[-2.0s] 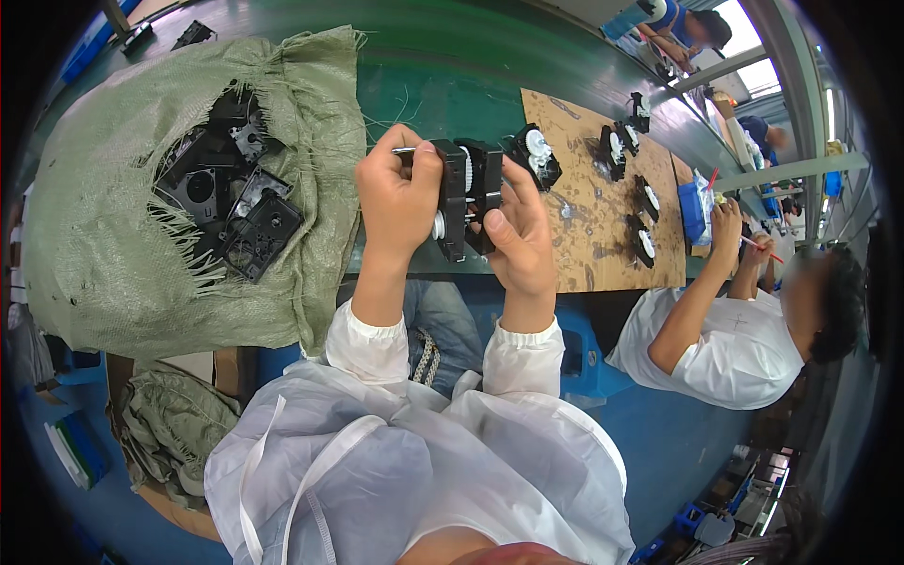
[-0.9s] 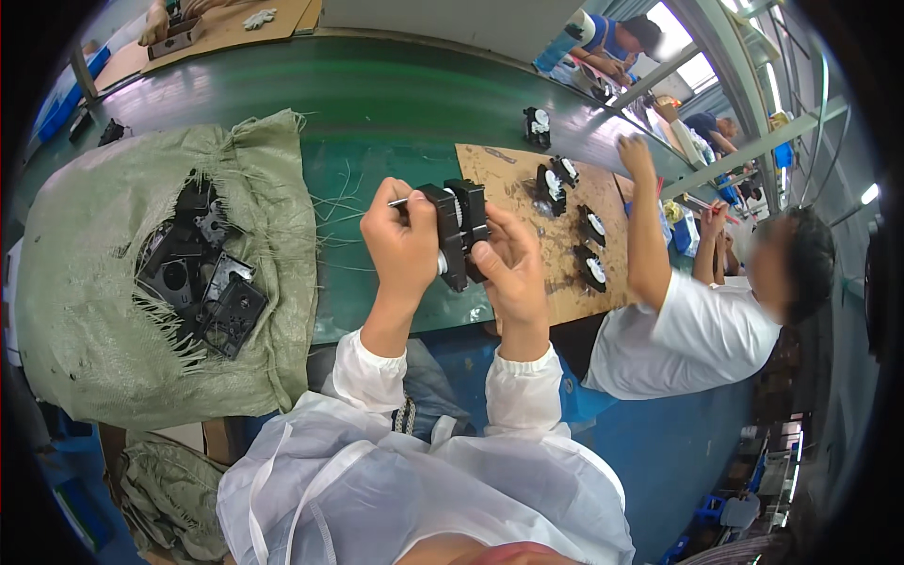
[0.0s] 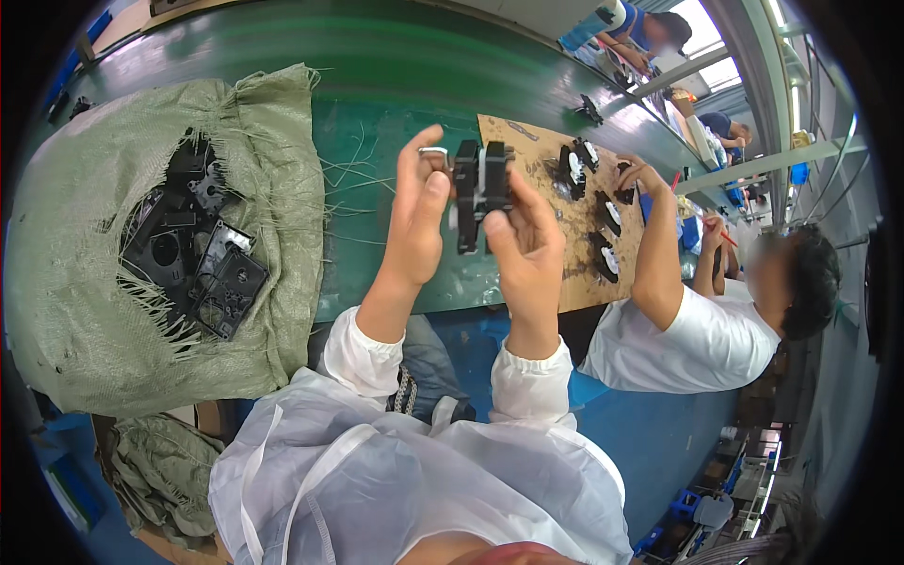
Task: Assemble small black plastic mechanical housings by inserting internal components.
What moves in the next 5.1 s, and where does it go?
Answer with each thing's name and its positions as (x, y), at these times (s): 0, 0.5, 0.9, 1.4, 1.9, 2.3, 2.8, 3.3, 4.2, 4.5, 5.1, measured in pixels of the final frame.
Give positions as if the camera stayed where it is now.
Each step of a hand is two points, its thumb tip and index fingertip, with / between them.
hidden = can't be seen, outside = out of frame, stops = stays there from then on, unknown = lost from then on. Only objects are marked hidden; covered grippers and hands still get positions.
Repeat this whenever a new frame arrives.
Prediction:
black housing with white gears: (468, 195) (470, 163) (497, 189) (498, 190) (492, 184) (438, 171) (391, 169) (439, 166) (477, 165) (454, 147) (461, 152)
black plastic housing cover: (494, 191) (477, 175) (505, 198) (503, 200) (505, 191) (445, 175) (382, 175) (449, 175) (486, 182) (469, 164) (479, 159)
black housing with white gears: (589, 109) (589, 109) (589, 109) (589, 109) (589, 109) (589, 109) (460, 56) (490, 131) hidden hidden hidden
left hand: (457, 189)/(441, 161) (471, 210)/(444, 147) (487, 234)/(474, 168) (490, 238)/(480, 177) (492, 231)/(477, 175) (436, 205)/(408, 160) (395, 173)/(380, 142) (454, 204)/(422, 166) (451, 204)/(439, 154) (441, 186)/(418, 138) (451, 196)/(447, 150)
right hand: (491, 229)/(498, 182) (580, 202)/(566, 146) (539, 189)/(536, 139) (537, 185)/(537, 147) (530, 180)/(529, 137) (486, 71)/(491, 29) (482, 88)/(466, 49) (499, 112)/(488, 94) (504, 123)/(464, 125) (511, 112)/(463, 91) (497, 127)/(460, 97)

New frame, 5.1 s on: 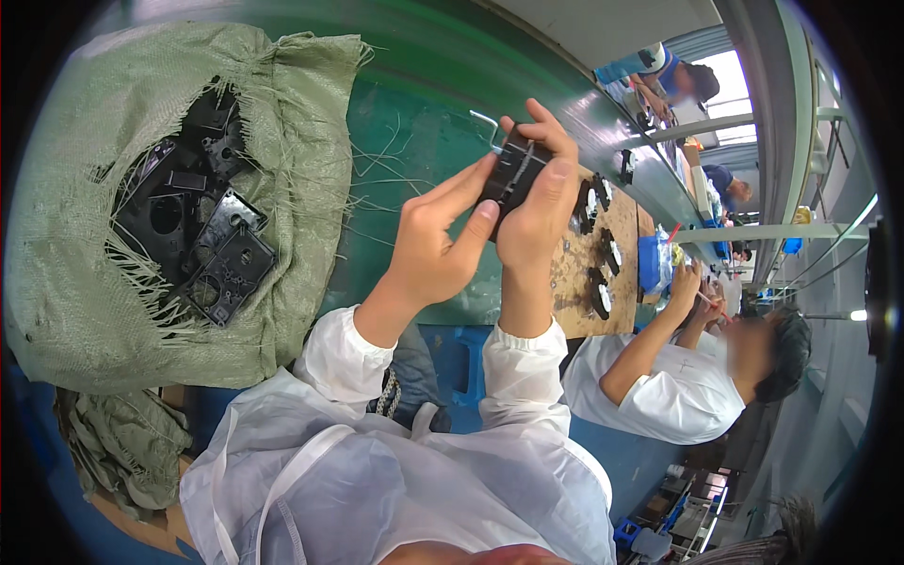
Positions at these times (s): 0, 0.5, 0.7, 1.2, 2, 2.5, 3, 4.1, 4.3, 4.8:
black housing with white gears: (507, 172) (478, 173) (510, 185) (521, 188) (473, 89) (459, 67) (427, 24) stops
black plastic housing cover: (524, 184) (503, 179) (526, 200) (527, 209) (480, 87) (464, 64) (429, 19) stops
black plastic housing cover: (232, 277) (232, 277) (232, 277) (232, 277) (232, 277) (232, 277) (226, 281) (567, 329) (552, 324) (570, 297)
black housing with white gears: hidden hidden hidden hidden hidden hidden (606, 136) (606, 136) (606, 136) (634, 76)
left hand: (490, 216)/(496, 168) (501, 226)/(490, 165) (505, 232)/(500, 167) (487, 230)/(499, 174) (475, 204)/(459, 144) (485, 219)/(484, 189) (469, 206)/(472, 182) (522, 110)/(517, 103) (527, 107)/(522, 103) (585, 31)/(566, 17)
right hand: (562, 164)/(525, 119) (550, 142)/(518, 111) (579, 145)/(543, 116) (583, 171)/(535, 137) (506, 42)/(487, 57) (395, 48)/(386, 38) (274, 268)/(239, 225) (596, 335)/(584, 286) (586, 322)/(565, 278) (603, 296)/(596, 247)

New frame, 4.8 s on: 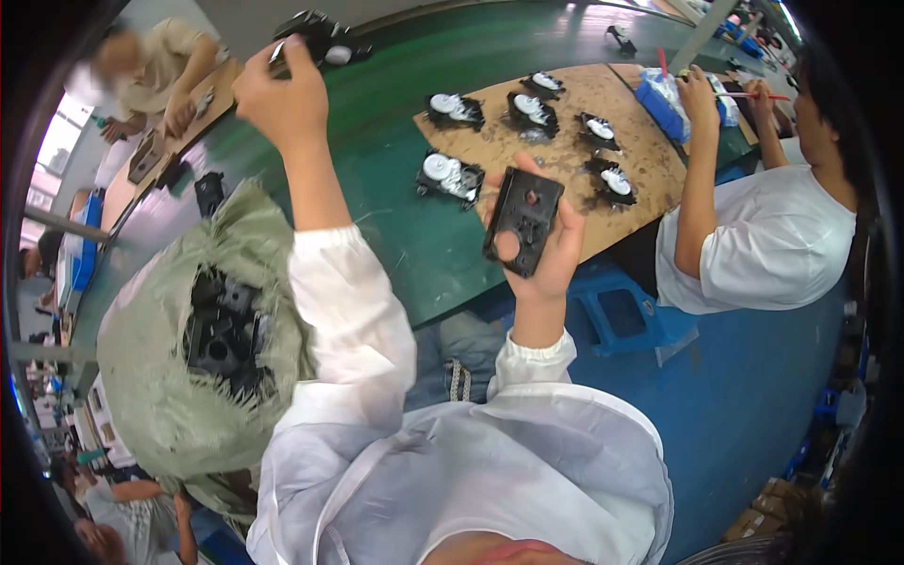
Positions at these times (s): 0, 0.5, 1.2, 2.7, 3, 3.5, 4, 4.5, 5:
black plastic housing cover: (523, 222) (423, 262) (398, 272) (401, 269) (399, 268) (376, 252) (366, 250) (314, 134) (163, 261)
black housing with white gears: (319, 42) (363, 265) (378, 270) (392, 267) (391, 266) (381, 241) (382, 234) (334, 128) (165, 263)
left hand: (303, 42)/(293, 46) (326, 223)/(339, 226) (348, 224)/(360, 229) (378, 225)/(382, 232) (385, 224)/(388, 231) (423, 257)/(394, 210) (432, 263)/(403, 217) (358, 230)/(344, 214) (344, 234)/(334, 223)
right hand: (565, 192)/(522, 152) (435, 230)/(421, 183) (424, 232)/(402, 191) (433, 218)/(409, 201) (433, 220)/(409, 201) (455, 194)/(430, 165) (431, 200)/(423, 171) (335, 82)/(333, 82) (242, 287)/(226, 284)

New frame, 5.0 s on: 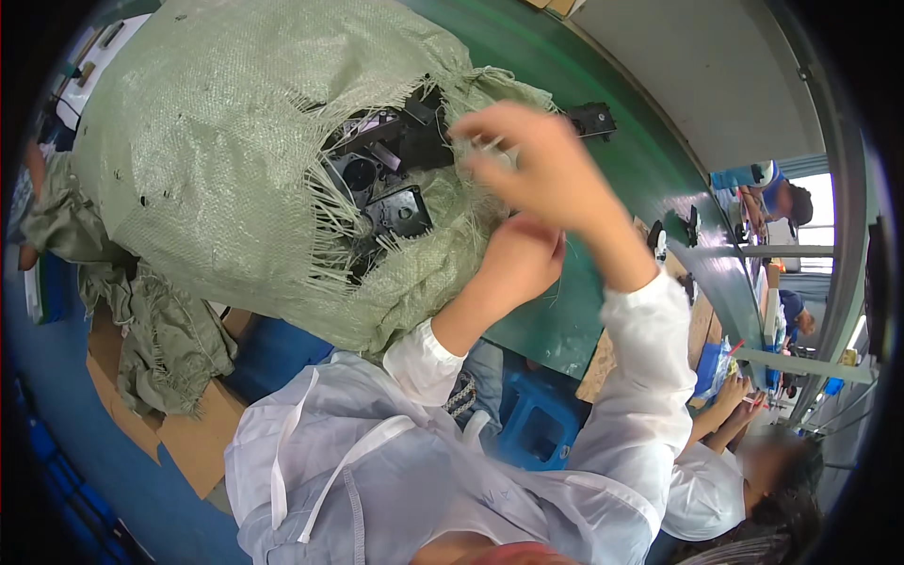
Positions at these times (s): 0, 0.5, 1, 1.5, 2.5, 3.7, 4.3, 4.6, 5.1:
black housing with white gears: (692, 226) (692, 226) (692, 226) (692, 226) (715, 197) (638, 374) (634, 368) (627, 358) (619, 348)
black plastic housing cover: hidden hidden (516, 210) (579, 195) (732, 356) (678, 411) (672, 403) (662, 389) (650, 376)
black plastic housing cover: hidden hidden (474, 180) (531, 176) (574, 167) stops
black plastic housing cover: hidden (381, 216) (385, 218) (443, 237) stops
left hand: (557, 235)/(561, 219) (557, 228)/(558, 216) (548, 202)/(566, 198) (595, 164)/(619, 153) (679, 164)/(673, 160) (626, 285)/(609, 303) (618, 284)/(604, 299) (610, 276)/(598, 291) (601, 274)/(588, 284)
right hand: (479, 161)/(465, 133) (421, 233)/(406, 187) (492, 231)/(504, 171) (562, 211)/(587, 173) (689, 331)/(720, 317) (643, 363)/(652, 316) (641, 352)/(644, 307) (634, 339)/(632, 299) (623, 328)/(621, 291)

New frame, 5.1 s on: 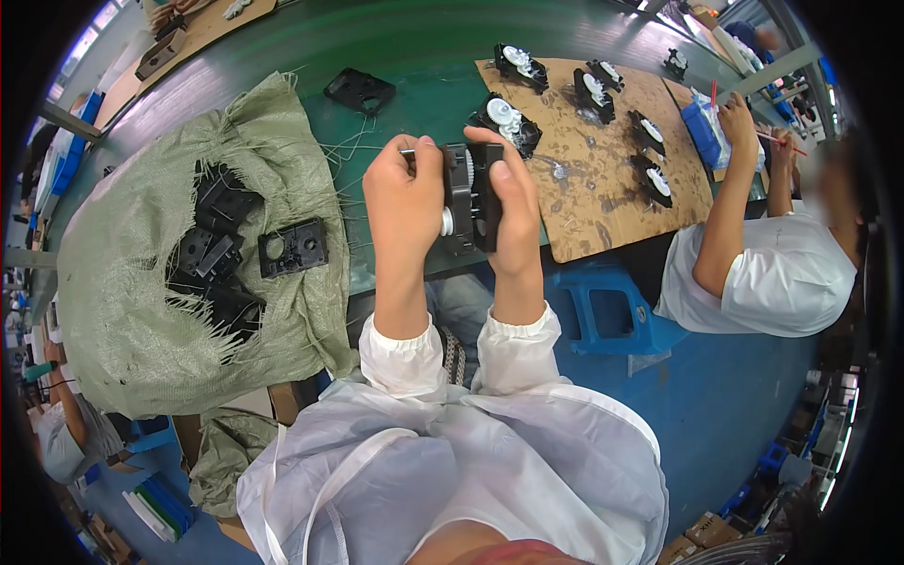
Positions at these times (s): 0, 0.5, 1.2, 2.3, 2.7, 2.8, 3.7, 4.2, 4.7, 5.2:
black housing with white gears: (459, 196) (473, 171) (444, 145) (309, 39) stops
black plastic housing cover: (486, 195) (494, 183) (426, 152) (308, 34) stops
black plastic housing cover: (360, 92) (360, 92) (360, 92) (374, 69) (557, 92) (579, 121) (513, 168) (474, 177) (460, 177) (466, 171)
black housing with white gears: (506, 124) (506, 124) (506, 124) (506, 124) (506, 124) (506, 124) (444, 163) (438, 177) (430, 178) (439, 176)
left hand: (427, 145)/(434, 164) (464, 151)/(463, 139) (484, 196)/(467, 146) (391, 145)/(386, 131) (453, 120)/(457, 103) (460, 122)/(466, 107) (414, 106)/(420, 122) (414, 116)/(420, 136) (410, 117)/(417, 135) (421, 122)/(423, 136)
right hand: (496, 168)/(466, 138) (509, 159)/(498, 124) (527, 135)/(515, 101) (397, 102)/(400, 60) (568, 121)/(560, 120) (607, 133)/(583, 135) (518, 190)/(533, 119) (477, 206)/(501, 117) (468, 207)/(489, 119) (481, 202)/(495, 119)

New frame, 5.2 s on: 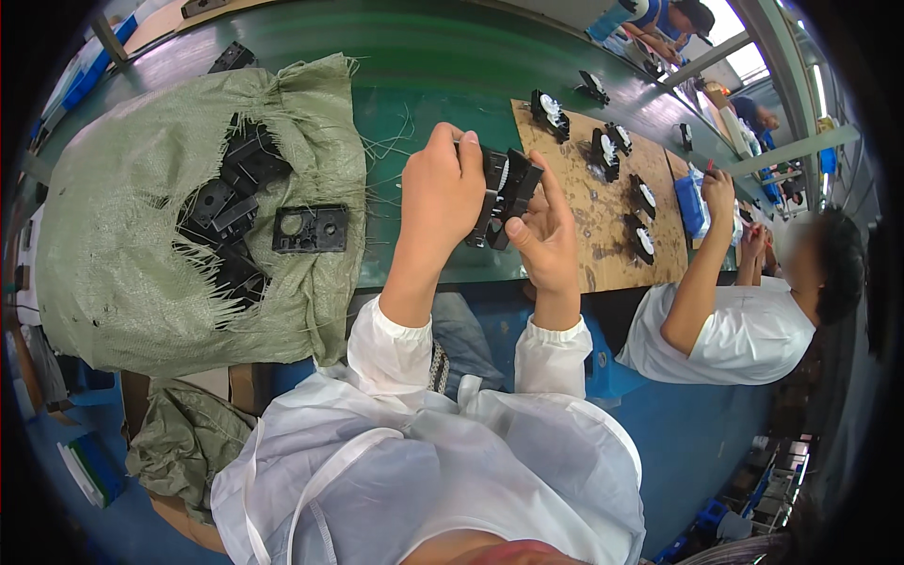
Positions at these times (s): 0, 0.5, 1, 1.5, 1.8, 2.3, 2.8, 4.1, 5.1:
black plastic housing cover: (514, 198) (495, 195) (478, 181) (463, 147) (424, 97) (325, 25) (325, 25) (325, 25) hidden
black plastic housing cover: (309, 229) (309, 229) (309, 229) (309, 229) (309, 229) (309, 229) (309, 229) (465, 188) (510, 190)
black housing with white gears: (487, 196) (474, 193) (460, 179) (457, 142) (419, 103) (328, 29) (328, 29) (328, 29) hidden
black housing with white gears: (593, 88) (593, 88) (593, 88) (593, 88) (593, 88) (476, 51) (428, 87) (365, 149) (478, 184)
left hand: (470, 144)/(464, 157) (458, 143)/(455, 157) (462, 151)/(459, 150) (476, 196)/(456, 145) (440, 160)/(416, 126) (430, 163)/(425, 140) (437, 151)/(409, 119) (404, 186)/(374, 139) (484, 215)/(462, 171)
right hand: (503, 228)/(528, 158) (485, 229)/(512, 156) (479, 213)/(503, 147) (517, 128)/(504, 105) (467, 60)/(450, 59) (457, 47)/(450, 14) (448, 106)/(413, 59) (496, 184)/(489, 136) (547, 157)/(510, 131)

